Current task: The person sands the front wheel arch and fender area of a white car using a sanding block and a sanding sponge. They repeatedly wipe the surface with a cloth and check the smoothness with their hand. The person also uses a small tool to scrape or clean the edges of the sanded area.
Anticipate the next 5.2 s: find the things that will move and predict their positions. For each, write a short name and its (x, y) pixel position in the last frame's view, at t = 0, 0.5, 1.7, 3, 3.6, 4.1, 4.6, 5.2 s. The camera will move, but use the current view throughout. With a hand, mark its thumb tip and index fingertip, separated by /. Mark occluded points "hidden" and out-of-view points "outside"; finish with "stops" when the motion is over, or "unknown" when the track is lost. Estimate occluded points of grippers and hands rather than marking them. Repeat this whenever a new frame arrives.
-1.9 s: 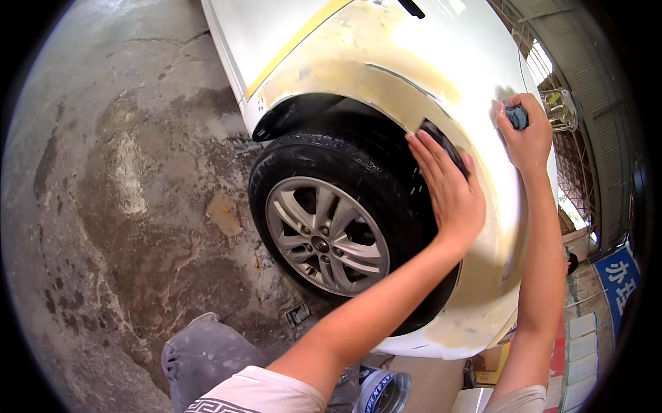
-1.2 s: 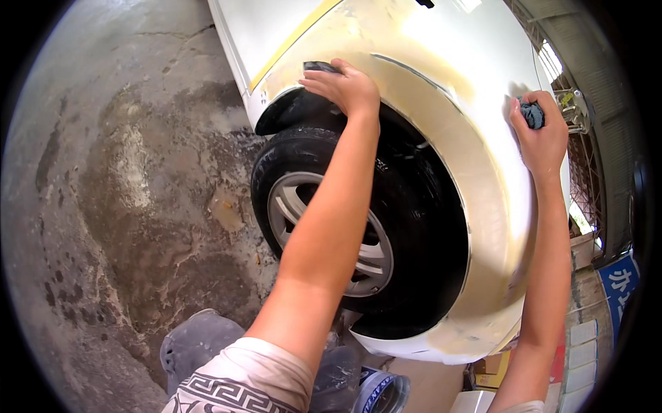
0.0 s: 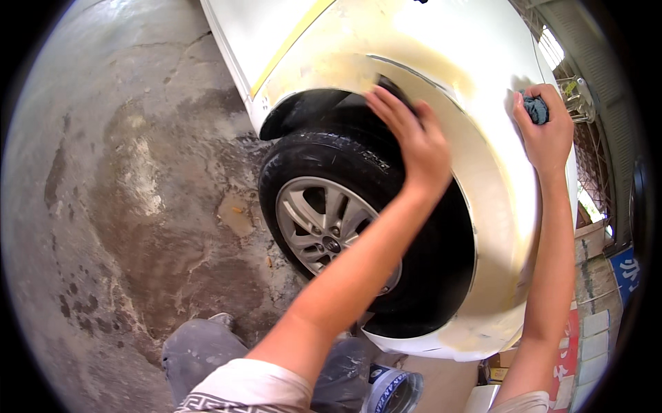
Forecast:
black sanding block: (396, 93) (427, 117) (437, 139) (372, 88) (451, 163) (472, 205) (478, 227) (473, 188)
left hand: (415, 90)/(368, 84) (452, 119)/(399, 96) (459, 134)/(400, 120) (403, 81)/(378, 88) (481, 169)/(424, 146) (491, 210)/(440, 180) (498, 238)/(457, 204) (495, 200)/(444, 166)

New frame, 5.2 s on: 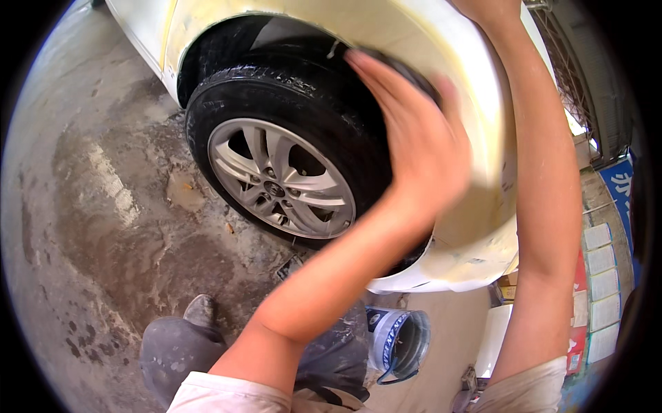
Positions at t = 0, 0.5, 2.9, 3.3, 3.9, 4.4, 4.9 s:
black sanding block: (405, 72) (384, 45) hidden hidden hidden (355, 28) (208, 23)
left hand: (441, 81)/(359, 56) (427, 63)/(345, 43) (387, 28)/(313, 18) (416, 61)/(338, 46) (396, 10)/(322, 6) (399, 37)/(321, 34) (230, 1)/(209, 39)

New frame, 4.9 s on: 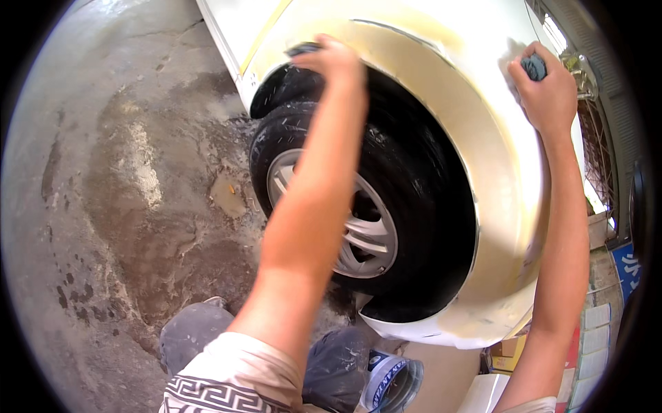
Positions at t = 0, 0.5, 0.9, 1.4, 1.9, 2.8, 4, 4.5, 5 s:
black sanding block: (304, 49) (286, 51) (283, 49) (272, 54) (283, 47) (348, 46) (275, 52) stops
left hand: (331, 36)/(299, 63) (300, 36)/(279, 62) (298, 39)/(282, 62) (285, 42)/(270, 65) (306, 40)/(279, 53) (365, 42)/(322, 44) (286, 41)/(266, 56) (279, 45)/(264, 60) (284, 39)/(264, 56)
right hand: (512, 61)/(524, 60) (513, 64)/(525, 65) (515, 67)/(525, 66) (516, 66)/(526, 60) (517, 66)/(525, 61) (516, 70)/(525, 65) stops

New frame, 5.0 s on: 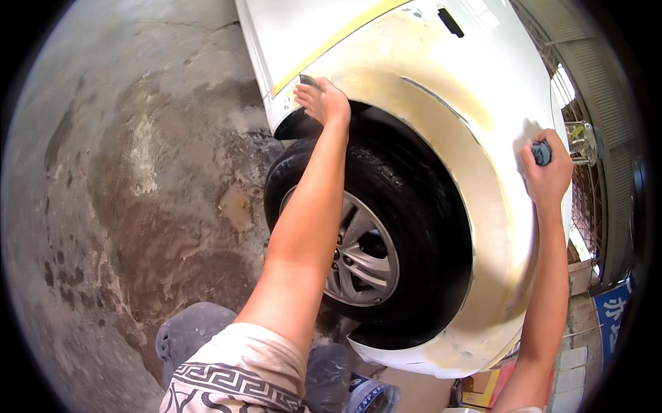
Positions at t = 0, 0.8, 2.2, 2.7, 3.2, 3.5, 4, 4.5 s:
black sanding block: (308, 81) (284, 94) (339, 270) (343, 336) (318, 337) (319, 342) (319, 344) (310, 347)
blue-grey cloth: (541, 153) (438, 73) (337, 350) (340, 369) (322, 367) (321, 373) (320, 376) (306, 378)
left hand: (326, 72)/(301, 82) (284, 83)/(280, 99) (337, 270)/(339, 259) (343, 330)/(343, 326) (310, 93)/(292, 81) (356, 86)/(339, 74) (442, 167)/(449, 170) (454, 280)/(459, 285)
right hand: (528, 145)/(537, 141) (440, 77)/(447, 73) (325, 353)/(330, 334) (324, 370)/(339, 348) (308, 370)/(322, 348) (308, 376)/(322, 353) (309, 381)/(322, 356) (298, 387)/(313, 357)

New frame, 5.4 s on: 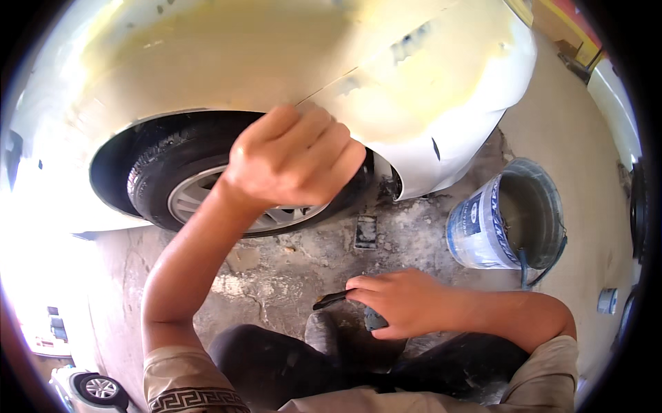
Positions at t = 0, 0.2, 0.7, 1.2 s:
black sanding block: (334, 299) (394, 265) (530, 224) hidden
blue-grey cloth: (375, 319) (432, 285) hidden hidden
left hand: (339, 144)/(318, 156) (383, 198)/(362, 210) (371, 262)/(370, 260) (332, 289)/(316, 285)
right hand: (377, 331)/(355, 296) (429, 298)/(418, 264) (525, 236)/(526, 228) (485, 235)/(485, 228)

